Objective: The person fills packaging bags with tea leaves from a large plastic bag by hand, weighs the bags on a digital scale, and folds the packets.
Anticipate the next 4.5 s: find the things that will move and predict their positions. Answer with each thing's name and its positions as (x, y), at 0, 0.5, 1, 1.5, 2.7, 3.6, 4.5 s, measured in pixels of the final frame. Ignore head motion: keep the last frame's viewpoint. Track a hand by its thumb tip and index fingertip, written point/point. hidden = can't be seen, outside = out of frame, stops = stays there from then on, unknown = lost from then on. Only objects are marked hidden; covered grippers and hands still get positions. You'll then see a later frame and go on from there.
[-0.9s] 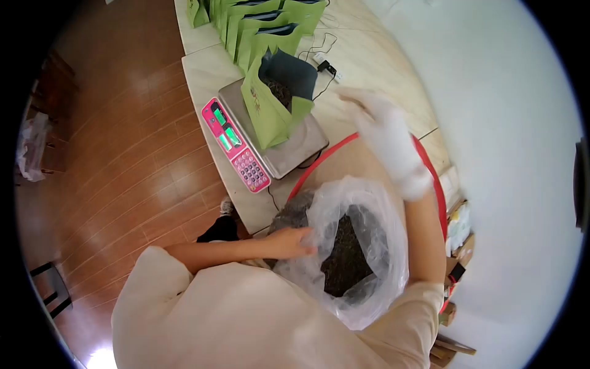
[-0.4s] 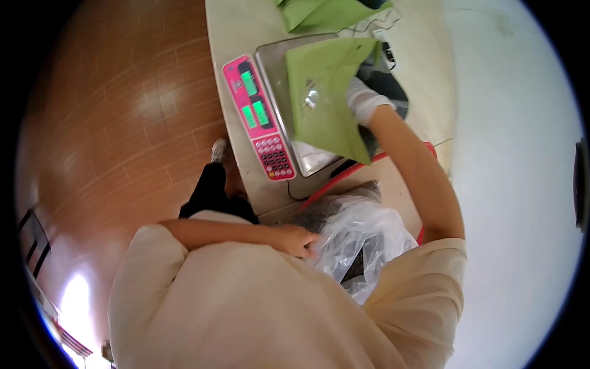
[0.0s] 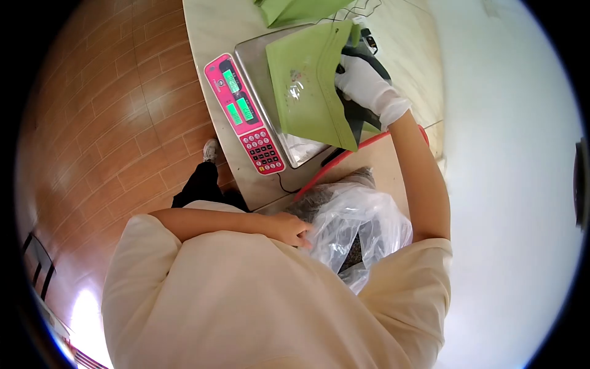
large clear plastic bag of tea leaves: (352, 232) (347, 242) (353, 252) (355, 264) (345, 259) (389, 310) (364, 262)
handful of dark tea leaves: hidden (394, 100) (371, 269) hidden hidden hidden hidden
left hand: (309, 250)/(308, 235) (310, 250)/(309, 228) (323, 252)/(314, 229) (329, 246)/(324, 222) (309, 187)/(305, 164) (412, 274)/(410, 277) (361, 207)/(361, 196)
right hand: (327, 75)/(328, 72) (382, 77)/(364, 74) (361, 265)/(356, 260) (359, 263)/(359, 252) (328, 292)/(336, 269) (390, 312)/(391, 306) (380, 264)/(386, 257)

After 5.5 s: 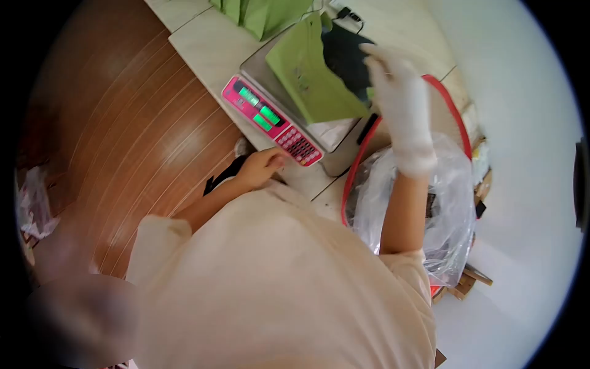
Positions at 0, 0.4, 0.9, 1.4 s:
left hand: (282, 159)/(286, 155) (253, 131)/(260, 127) (275, 132)/(281, 130) (298, 139)/(303, 139)
right hand: (372, 70)/(365, 57) (327, 72)/(327, 74) (374, 60)/(360, 52) (427, 217)/(423, 205)

